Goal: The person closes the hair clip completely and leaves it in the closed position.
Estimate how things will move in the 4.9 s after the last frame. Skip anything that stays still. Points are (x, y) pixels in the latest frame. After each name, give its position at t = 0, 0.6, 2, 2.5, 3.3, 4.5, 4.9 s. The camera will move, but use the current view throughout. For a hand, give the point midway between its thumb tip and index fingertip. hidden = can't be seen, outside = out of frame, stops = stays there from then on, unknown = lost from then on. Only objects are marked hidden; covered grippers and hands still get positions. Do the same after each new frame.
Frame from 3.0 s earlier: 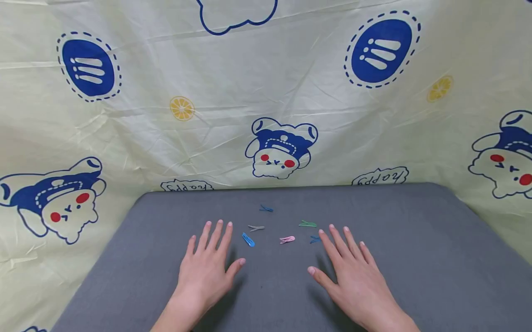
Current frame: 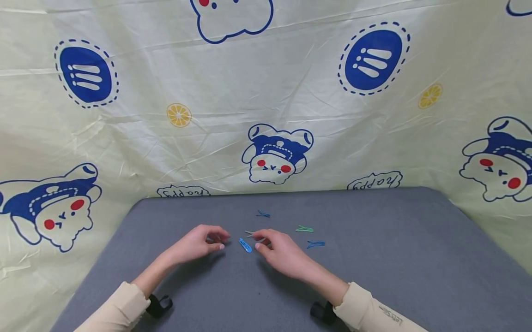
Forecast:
light blue snap hair clip: (245, 245) (245, 245) (244, 245) (242, 249) (242, 249) (262, 241) (274, 245)
left hand: (237, 241) (239, 241) (240, 241) (239, 242) (240, 243) (255, 241) (262, 246)
right hand: (263, 240) (257, 241) (254, 245) (255, 250) (256, 249) (276, 242) (286, 244)

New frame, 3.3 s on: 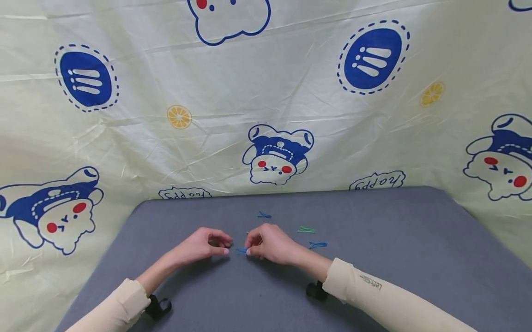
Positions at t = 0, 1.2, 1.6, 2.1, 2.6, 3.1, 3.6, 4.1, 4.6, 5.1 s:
light blue snap hair clip: (243, 251) (262, 243) (274, 246) (280, 255) (283, 255) (280, 260) (278, 263) stops
left hand: (241, 245) (255, 242) (262, 247) (276, 252) (277, 253) (284, 261) (284, 263) stops
right hand: (257, 250) (276, 243) (286, 246) (294, 253) (296, 254) (293, 257) (291, 260) (291, 261) stops

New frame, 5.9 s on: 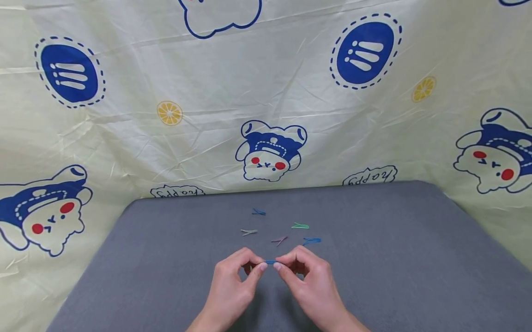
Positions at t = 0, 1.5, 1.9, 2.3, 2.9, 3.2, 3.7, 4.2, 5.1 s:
light blue snap hair clip: (270, 262) (269, 257) (271, 258) (271, 259) (270, 262) (269, 264) (265, 264) (262, 264) (255, 265)
left hand: (277, 264) (275, 258) (276, 259) (276, 261) (275, 260) (274, 261) (268, 265) (263, 265) (255, 265)
right hand: (284, 262) (286, 257) (286, 254) (284, 255) (282, 265) (280, 266) (277, 266) (273, 266) (268, 265)

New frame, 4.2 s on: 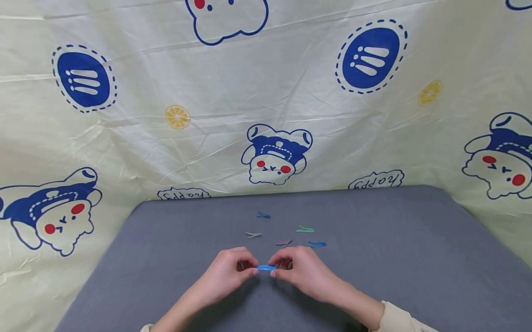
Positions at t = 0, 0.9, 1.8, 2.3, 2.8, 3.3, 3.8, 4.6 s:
left hand: (268, 269) (260, 268) (257, 259) (253, 238) (248, 231) (253, 231) stops
right hand: (278, 269) (273, 268) (275, 265) (274, 241) (272, 233) (267, 232) stops

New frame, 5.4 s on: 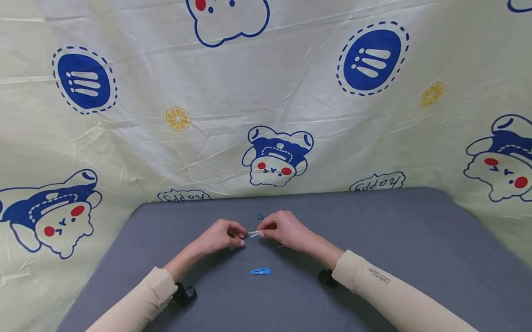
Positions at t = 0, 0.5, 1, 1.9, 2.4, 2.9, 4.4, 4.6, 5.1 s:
white snap hair clip: (256, 233) (258, 230) (264, 228) (278, 235) (284, 248) (285, 256) (280, 263) (282, 261) (282, 256)
left hand: (256, 238) (257, 233) (261, 231) (272, 240) (279, 251) (287, 259) (286, 264) (286, 265) (287, 257)
right hand: (268, 232) (270, 229) (277, 228) (292, 233) (297, 244) (297, 253) (295, 261) (295, 260) (299, 257)

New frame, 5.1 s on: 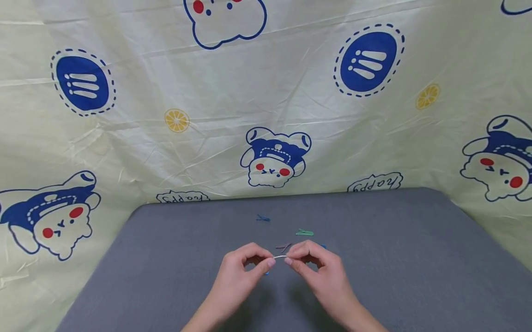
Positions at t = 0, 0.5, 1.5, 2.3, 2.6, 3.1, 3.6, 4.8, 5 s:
white snap hair clip: (280, 256) (279, 256) (281, 261) (282, 266) (283, 262) (284, 262) (284, 263) (286, 270) (286, 271)
left hand: (285, 258) (285, 257) (282, 260) (283, 264) (285, 263) (284, 263) (285, 264) (287, 270) (287, 270)
right hand: (296, 257) (295, 256) (292, 264) (294, 268) (296, 265) (297, 263) (297, 264) (300, 271) (300, 271)

